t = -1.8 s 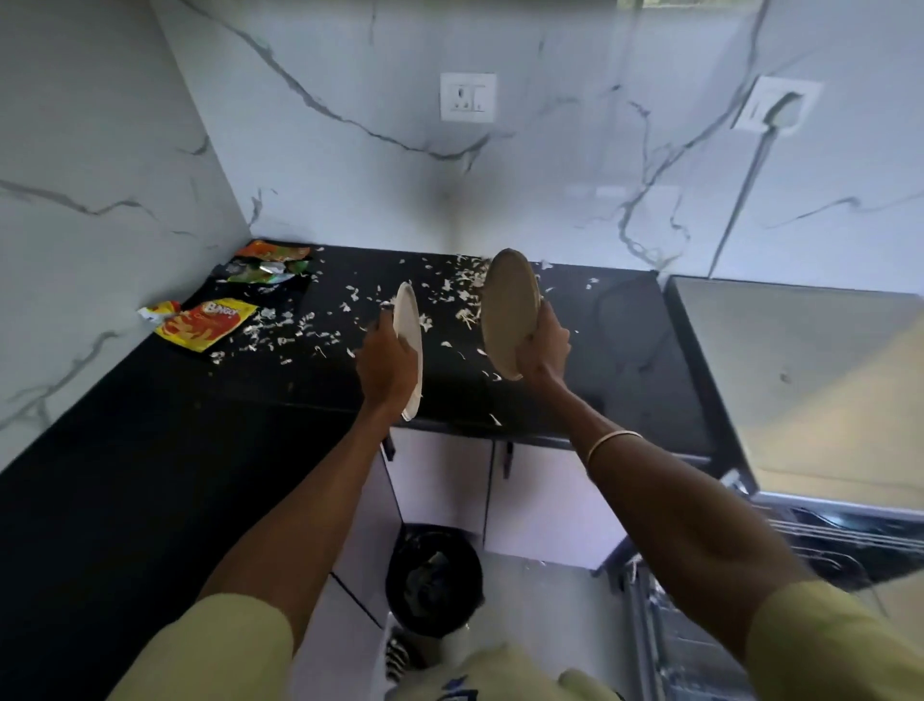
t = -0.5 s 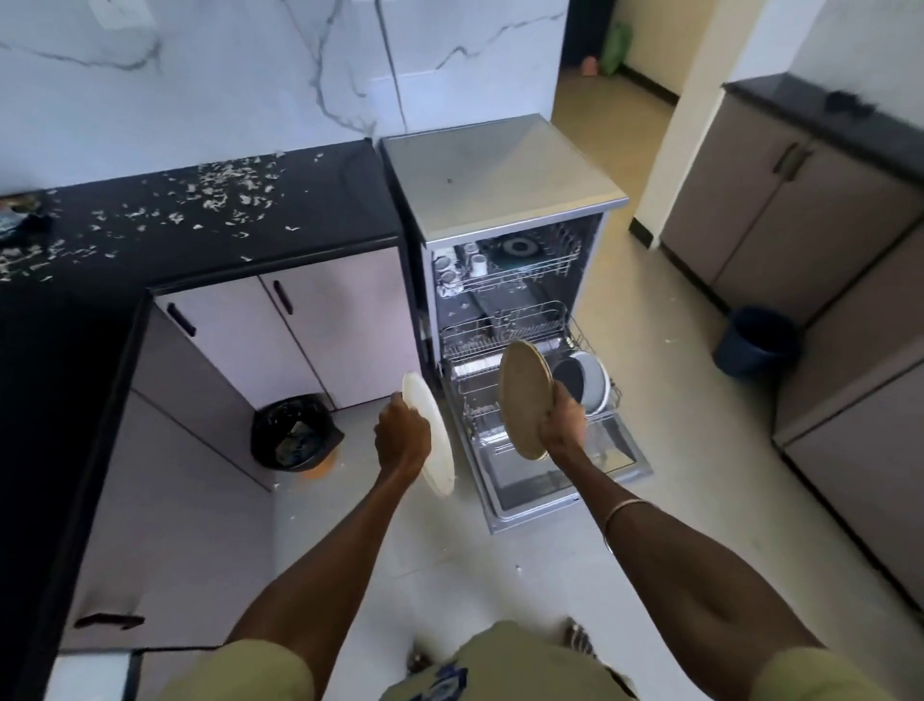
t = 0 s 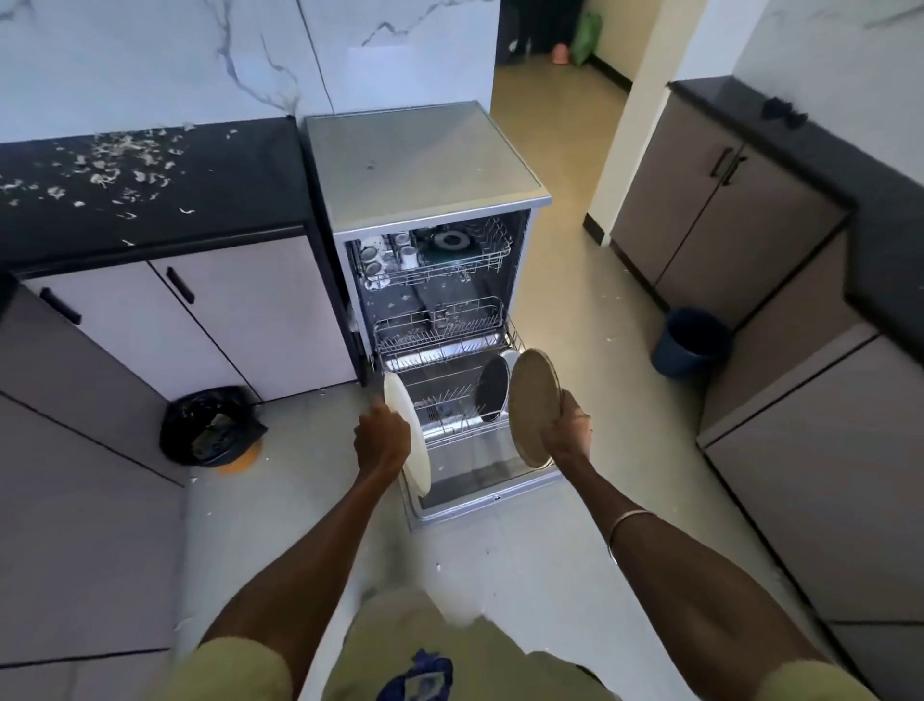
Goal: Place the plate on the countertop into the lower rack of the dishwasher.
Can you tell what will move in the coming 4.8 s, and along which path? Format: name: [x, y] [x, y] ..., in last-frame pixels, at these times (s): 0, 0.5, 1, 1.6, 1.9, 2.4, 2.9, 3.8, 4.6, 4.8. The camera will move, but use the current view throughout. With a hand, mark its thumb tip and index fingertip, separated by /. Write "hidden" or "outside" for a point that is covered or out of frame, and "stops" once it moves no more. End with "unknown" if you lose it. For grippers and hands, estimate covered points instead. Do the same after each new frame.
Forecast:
white plate: [409, 432] [424, 383] [446, 375] [453, 390] [456, 389] [456, 398] [456, 398] [434, 327] [428, 296] [430, 295]
tan plate: [533, 408] [510, 362] [495, 352] [481, 372] [480, 378] [484, 386] [484, 386] [460, 320] [449, 290] [450, 291]
lower dishwasher wire rack: [449, 373] [449, 373] [449, 373] [449, 373] [449, 373] [449, 373] [455, 378] [434, 320] [431, 300] [433, 302]
left hand: [395, 416]/[384, 405] [422, 364]/[410, 352] [446, 358]/[438, 354] [456, 389]/[452, 381] [463, 390]/[452, 381] [468, 411]/[470, 404] [477, 437]/[481, 414] [451, 341]/[451, 335] [443, 321]/[440, 305] [444, 323]/[439, 305]
right hand: [546, 424]/[557, 399] [521, 365]/[531, 349] [504, 352]/[509, 342] [489, 366]/[489, 359] [484, 377]/[488, 374] [500, 404]/[502, 408] [494, 421]/[483, 409] [462, 342]/[455, 335] [452, 320]/[448, 302] [453, 320]/[448, 304]

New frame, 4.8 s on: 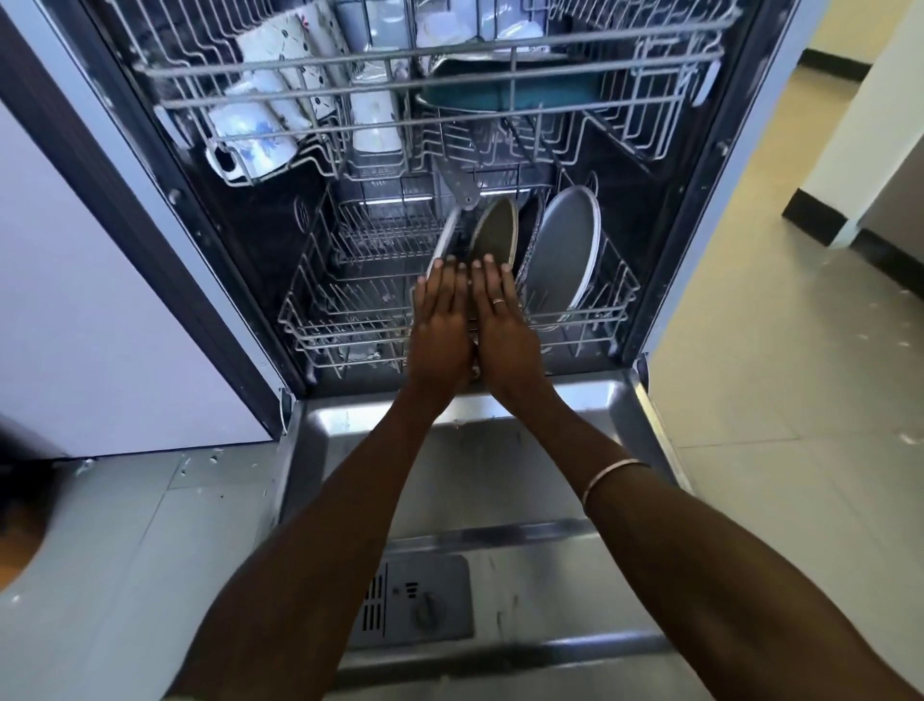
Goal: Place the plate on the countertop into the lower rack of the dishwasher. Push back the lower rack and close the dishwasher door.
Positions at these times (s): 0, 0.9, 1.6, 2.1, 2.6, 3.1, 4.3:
white plate: [443, 249] [441, 272] stops
tan plate: [495, 237] [489, 265] stops
steel dishwasher door: [491, 556] [491, 556] [491, 556] [491, 556] [505, 632] [508, 639] [486, 174]
left hand: [467, 326]/[459, 272] [433, 520]/[441, 454] outside outside outside outside unknown
right hand: [490, 316]/[483, 269] [532, 485]/[518, 420] outside/[705, 687] outside outside outside unknown

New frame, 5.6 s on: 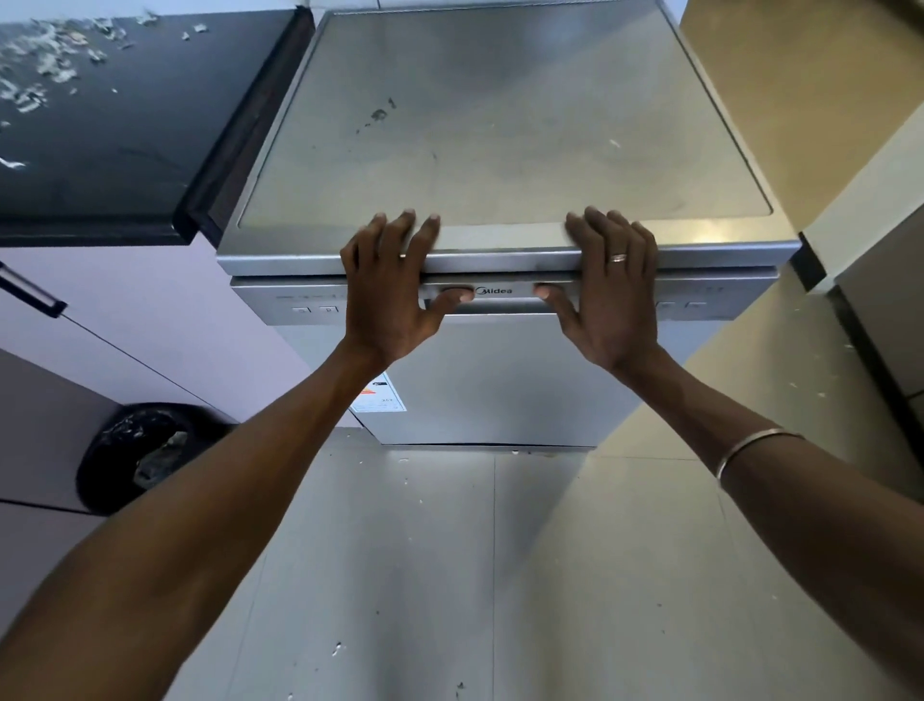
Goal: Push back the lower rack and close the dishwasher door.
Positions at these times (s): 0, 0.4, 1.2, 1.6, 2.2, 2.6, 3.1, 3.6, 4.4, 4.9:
left hand: [467, 283]/[424, 222] [466, 274]/[427, 232] [430, 306]/[428, 231] [433, 285]/[426, 226] [331, 11]/[315, 25] outside outside outside outside outside
right hand: [544, 274]/[586, 218] [539, 265]/[575, 233] [566, 287]/[572, 230] [552, 249]/[573, 228] [494, 7]/[525, 15] outside outside outside outside outside

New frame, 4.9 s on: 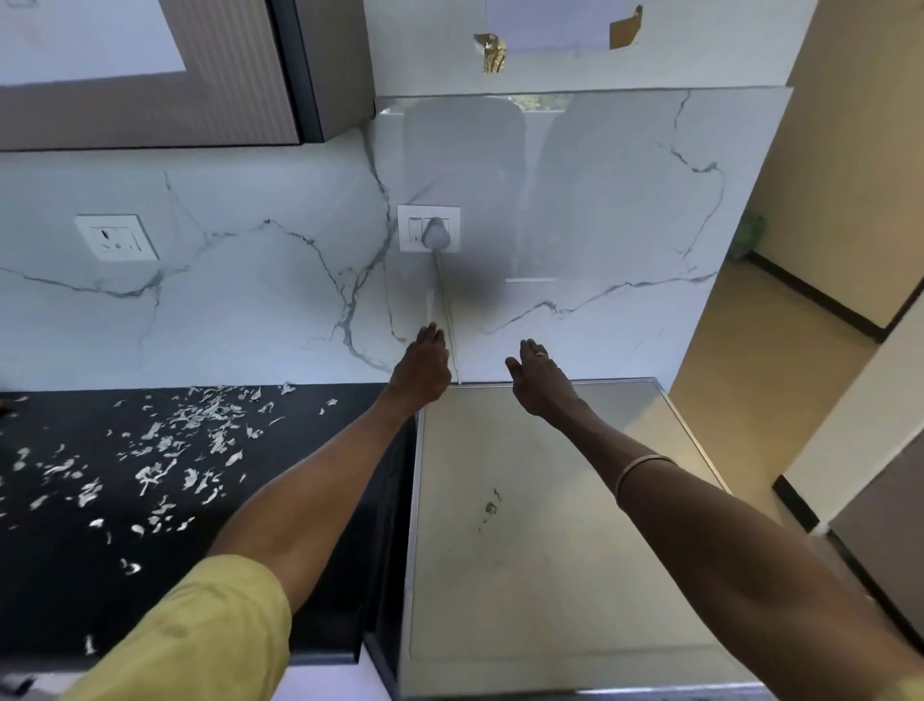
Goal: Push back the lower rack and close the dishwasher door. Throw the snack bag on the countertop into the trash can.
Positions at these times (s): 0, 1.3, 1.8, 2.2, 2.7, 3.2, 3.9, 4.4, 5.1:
left hand: [438, 356]/[434, 331] outside/[443, 654] outside/[437, 700] outside/[449, 660] outside/[448, 662] outside/[447, 673] outside outside outside
right hand: [513, 363]/[527, 347] [567, 700]/[582, 649] outside/[593, 697] outside/[573, 661] outside/[575, 666] outside/[584, 667] outside outside outside/[337, 676]

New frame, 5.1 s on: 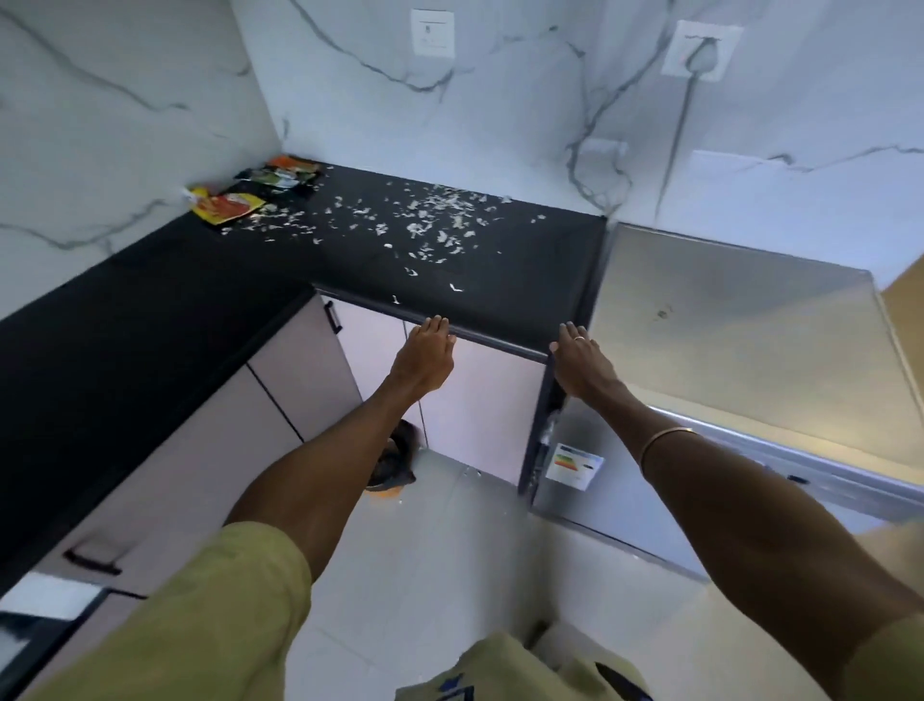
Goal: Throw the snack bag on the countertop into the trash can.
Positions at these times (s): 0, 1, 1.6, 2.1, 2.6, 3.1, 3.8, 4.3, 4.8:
yellow and red Bingo snack bag: [227, 208] [227, 208] [227, 208] [227, 208] [236, 207] [234, 212] [228, 202] [207, 193] [228, 236]
green and black snack bag: [274, 178] [274, 178] [274, 178] [274, 178] [274, 178] [286, 188] [254, 169] [228, 182] [246, 224]
left hand: [445, 336]/[439, 323] [256, 235]/[243, 228] [213, 197]/[208, 197] [196, 183]/[201, 199] [217, 202]/[213, 190] [222, 209]/[211, 203] [215, 194]/[195, 199] [203, 175]/[203, 173] [224, 214]/[215, 214]
right hand: [561, 350]/[568, 328] [334, 221]/[337, 206] [282, 193]/[285, 179] [272, 177]/[275, 165] [276, 183]/[268, 169] [287, 189]/[274, 181] [256, 163]/[245, 156] [212, 177]/[215, 181] [251, 157]/[252, 161]

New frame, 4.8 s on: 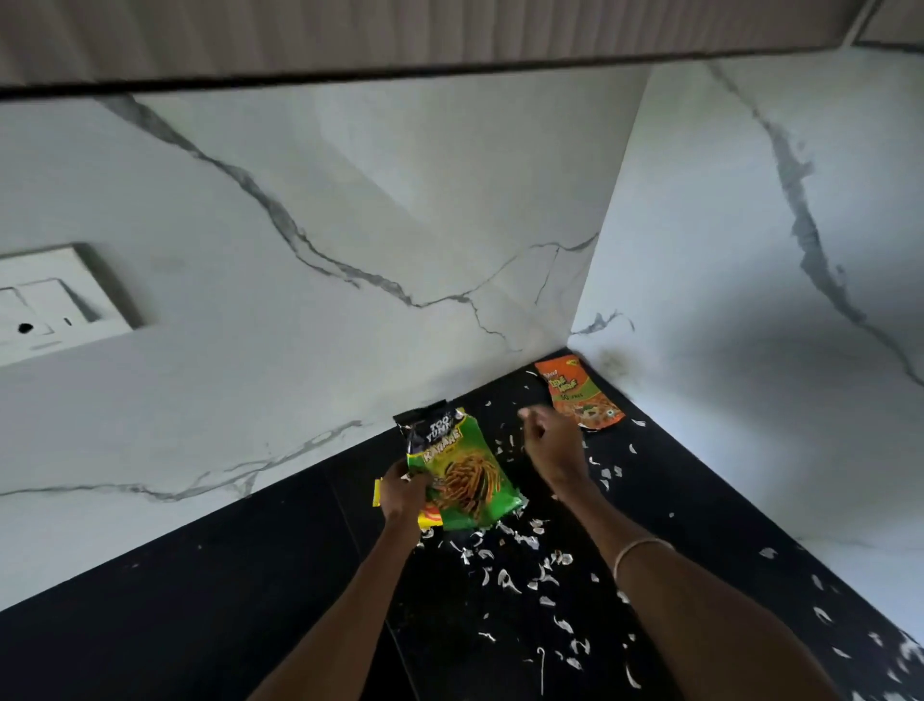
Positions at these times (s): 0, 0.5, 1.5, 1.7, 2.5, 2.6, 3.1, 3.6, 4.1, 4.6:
yellow and red Bingo snack bag: [422, 509] [421, 517] [446, 566] [444, 582] outside outside outside hidden hidden hidden
green and black snack bag: [459, 470] [455, 472] [529, 502] [521, 495] outside outside outside outside outside hidden
orange snack bag: [579, 392] [569, 396] [472, 467] [465, 484] outside outside outside outside outside outside
left hand: [434, 483]/[421, 468] [432, 484]/[422, 476] [435, 485]/[455, 499] [445, 537]/[444, 525] outside outside outside outside outside outside
right hand: [526, 415]/[523, 415] [569, 442]/[556, 430] [450, 548]/[451, 534] [444, 585]/[459, 590] outside outside outside outside outside outside

